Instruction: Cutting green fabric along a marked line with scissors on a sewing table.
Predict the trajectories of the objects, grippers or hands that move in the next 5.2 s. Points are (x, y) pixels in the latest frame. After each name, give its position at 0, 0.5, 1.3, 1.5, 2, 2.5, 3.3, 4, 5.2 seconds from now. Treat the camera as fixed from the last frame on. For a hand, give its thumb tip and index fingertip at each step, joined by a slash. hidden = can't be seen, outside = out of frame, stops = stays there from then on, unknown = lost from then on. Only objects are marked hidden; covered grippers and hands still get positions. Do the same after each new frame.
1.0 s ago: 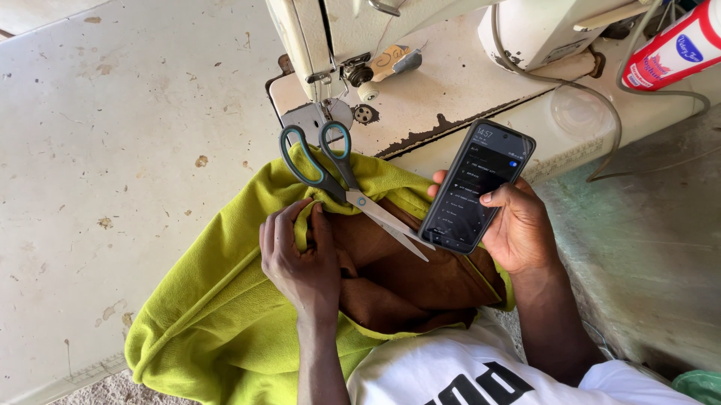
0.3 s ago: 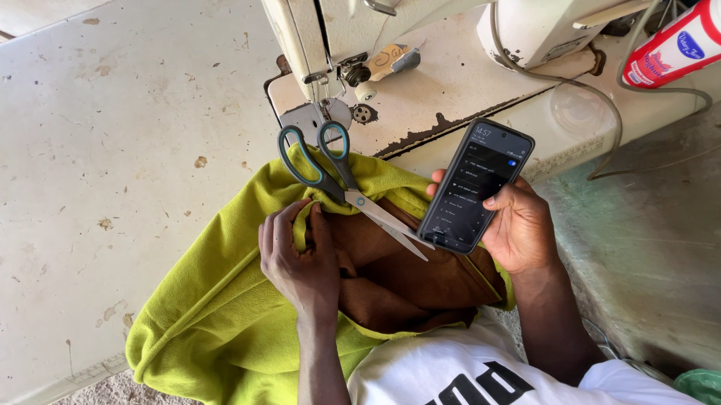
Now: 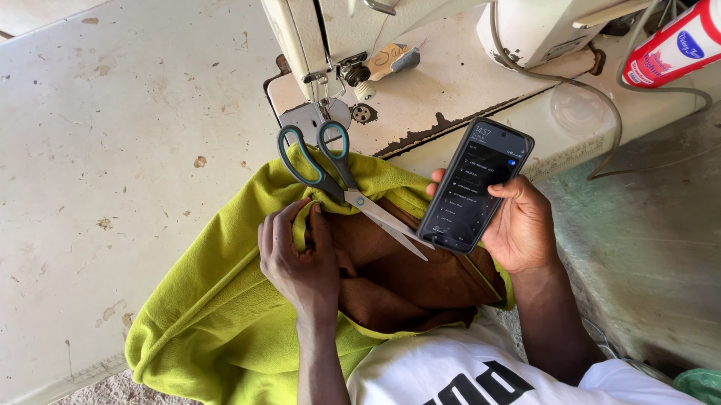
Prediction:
black smartphone: (477, 186) (475, 185) (475, 185) (475, 185) (474, 185) (488, 157) (496, 158) (491, 159) (481, 161)
right hand: (490, 191)/(454, 157) (489, 181)/(456, 153) (487, 182)/(456, 153) (486, 183)/(456, 154) (485, 184)/(455, 154) (526, 199)/(481, 139) (451, 234)/(487, 153) (452, 232)/(486, 148) (481, 211)/(479, 149)

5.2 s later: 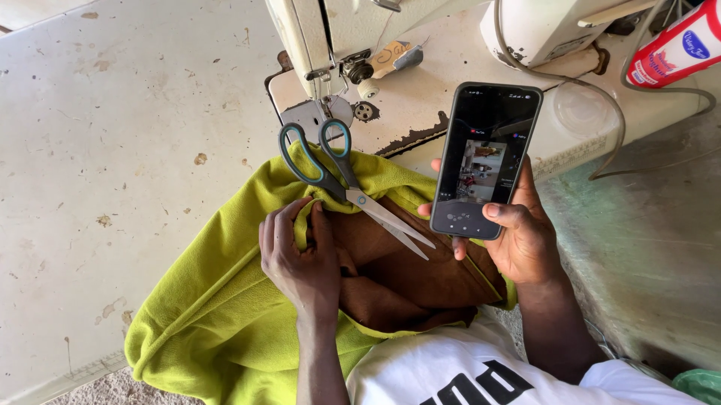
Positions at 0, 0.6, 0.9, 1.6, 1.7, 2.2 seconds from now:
right hand: (486, 211)/(484, 149) (481, 209)/(478, 153) (481, 205)/(480, 153) stops

